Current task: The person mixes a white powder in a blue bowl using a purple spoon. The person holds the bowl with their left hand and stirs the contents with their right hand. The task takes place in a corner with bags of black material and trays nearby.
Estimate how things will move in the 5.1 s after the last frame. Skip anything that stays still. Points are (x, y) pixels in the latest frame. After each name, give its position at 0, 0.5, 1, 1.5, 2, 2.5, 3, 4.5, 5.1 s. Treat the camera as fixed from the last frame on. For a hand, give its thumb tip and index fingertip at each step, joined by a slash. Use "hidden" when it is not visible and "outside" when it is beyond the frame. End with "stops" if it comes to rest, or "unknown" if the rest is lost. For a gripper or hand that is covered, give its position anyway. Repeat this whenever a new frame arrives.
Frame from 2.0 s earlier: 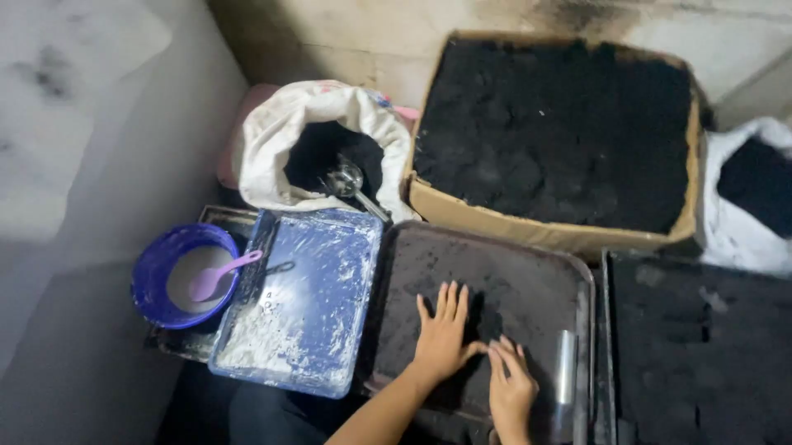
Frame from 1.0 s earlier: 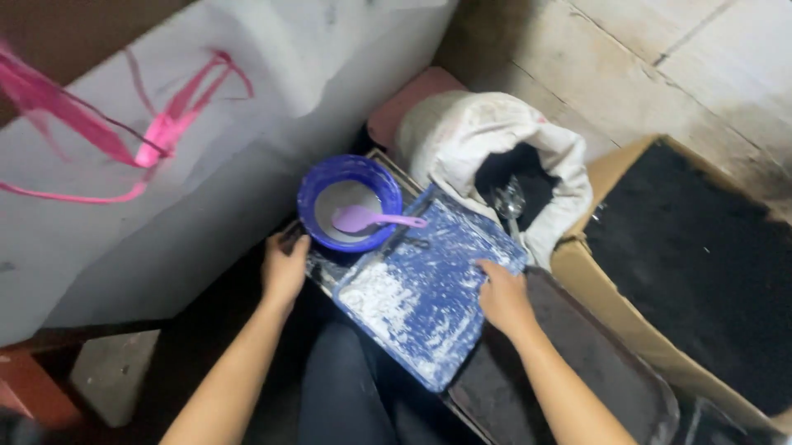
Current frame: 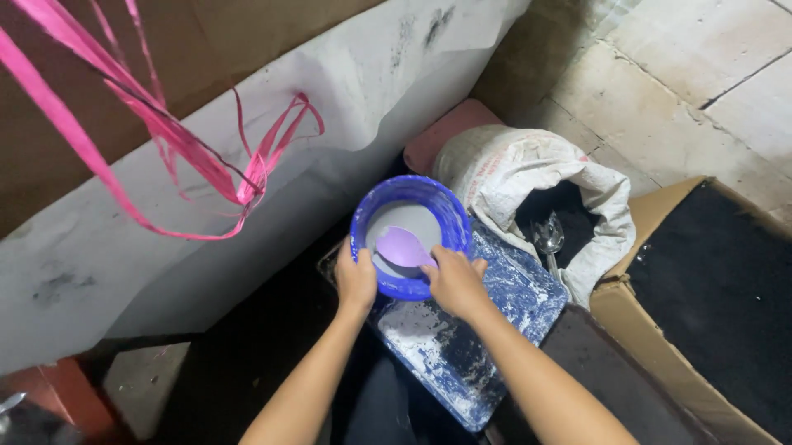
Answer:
blue plastic bowl: (411, 236) (492, 307) (579, 378) (587, 410) outside outside outside outside outside
purple plastic spoon: (421, 256) (583, 330) (643, 366) (637, 392) (629, 378) (627, 399) (639, 439) outside (591, 444)
left hand: (365, 250)/(363, 229) (455, 297)/(451, 277) (552, 372)/(562, 353) (571, 405)/(584, 393) (597, 427)/(599, 430) outside (657, 434)/(645, 405) (621, 433)/(623, 425) (609, 426)/(610, 418)
right hand: (425, 271)/(430, 267) (594, 353)/(591, 340) (679, 411)/(678, 394) outside/(682, 429) outside/(657, 409) outside outside outside outside/(603, 433)

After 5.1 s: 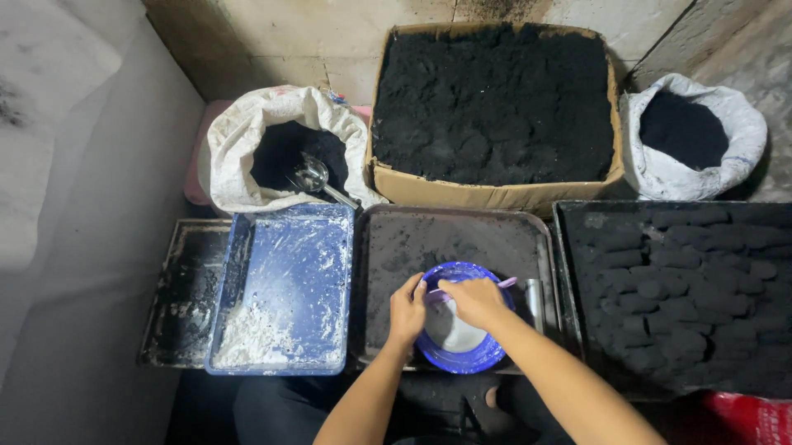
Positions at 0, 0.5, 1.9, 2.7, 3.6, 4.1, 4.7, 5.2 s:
purple plastic spoon: (468, 290) (479, 316) (498, 304) (522, 317) (509, 315) (482, 324) (526, 328) (513, 298)
right hand: (458, 295)/(436, 285) (472, 321)/(457, 308) (484, 302)/(488, 287) (506, 302)/(505, 299) (500, 309)/(502, 297) (469, 329)/(459, 316) (505, 310)/(504, 308) (497, 301)/(497, 294)

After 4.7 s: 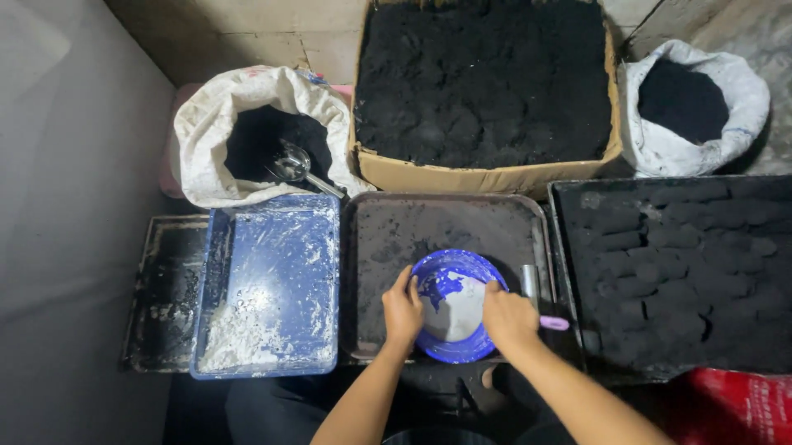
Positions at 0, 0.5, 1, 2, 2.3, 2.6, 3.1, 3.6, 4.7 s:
purple plastic spoon: (520, 315) (506, 285) (504, 291) (475, 319) (470, 321) (461, 309) (504, 283) (499, 277) (501, 296)
right hand: (498, 298)/(497, 296) (490, 290)/(490, 282) (487, 296)/(488, 285) (456, 320)/(462, 305) (445, 319)/(453, 309) (447, 311)/(451, 302) (493, 279)/(491, 281) (490, 280)/(492, 283) (484, 307)/(486, 305)

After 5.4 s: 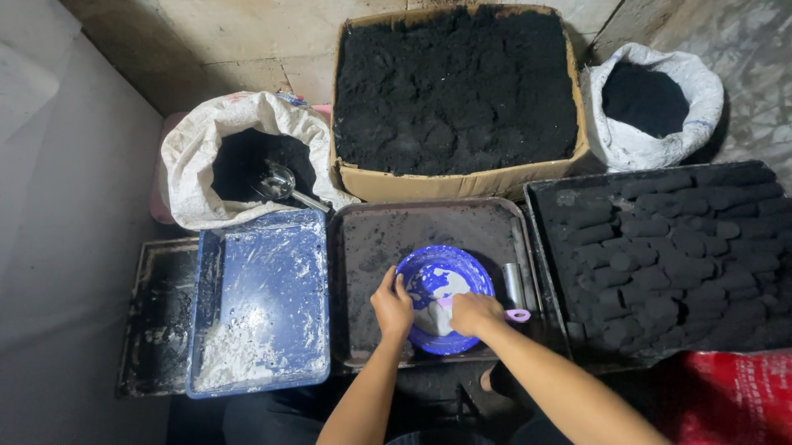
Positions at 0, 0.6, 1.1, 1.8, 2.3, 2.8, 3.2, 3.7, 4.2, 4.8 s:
purple plastic spoon: (480, 309) (469, 310) (461, 319) (481, 315) (476, 322) (495, 298) (479, 285) (488, 329) (486, 293) (457, 303)
right hand: (454, 320)/(461, 318) (439, 320)/(444, 311) (448, 322)/(436, 304) (479, 323)/(465, 302) (470, 329)/(457, 313) (490, 298)/(482, 280) (473, 286)/(467, 271) (492, 378)/(473, 311) (475, 280)/(475, 276) (447, 308)/(427, 297)

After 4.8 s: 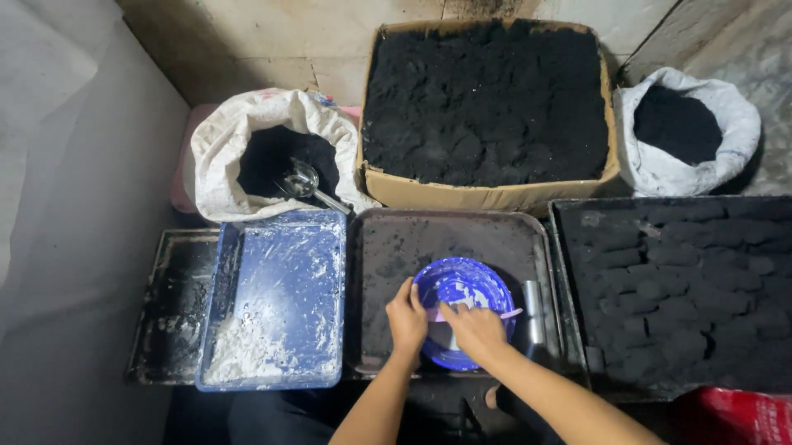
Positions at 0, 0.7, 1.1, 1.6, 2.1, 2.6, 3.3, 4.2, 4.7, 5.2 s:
purple plastic spoon: (473, 315) (505, 342) (510, 298) (520, 321) (502, 338) (460, 321) (505, 311) (498, 342) (478, 301) (492, 306)
left hand: (413, 285)/(413, 278) (414, 290)/(408, 280) (416, 289)/(412, 281) (415, 289)/(411, 280) (414, 291)/(409, 284) (408, 295)/(403, 289) (413, 299)/(405, 288) (411, 298)/(407, 288) (412, 298)/(407, 285) (413, 305)/(407, 291)
right hand: (462, 320)/(442, 306) (500, 349)/(488, 331) (499, 295)/(497, 296) (498, 321)/(499, 319) (478, 345)/(483, 343) (445, 327)/(447, 335) (493, 305)/(493, 304) (503, 403)/(481, 331) (467, 315)/(449, 296) (493, 311)/(478, 285)

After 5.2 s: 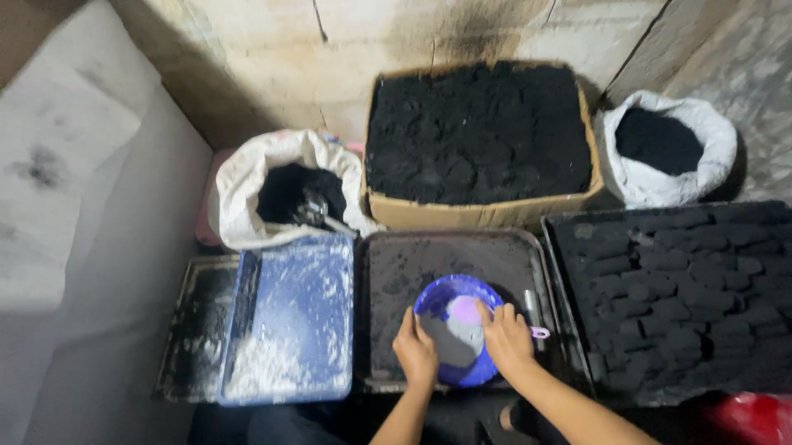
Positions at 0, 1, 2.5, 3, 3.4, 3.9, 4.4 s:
purple plastic spoon: (494, 320) (478, 380) (484, 340) (487, 358) (484, 312) (471, 356) (463, 318)
right hand: (496, 325)/(479, 301) (470, 390)/(468, 384) (470, 343)/(474, 344) (480, 366)/(478, 361) (480, 314)/(468, 301) (479, 365)/(450, 338) (452, 321)/(430, 309)

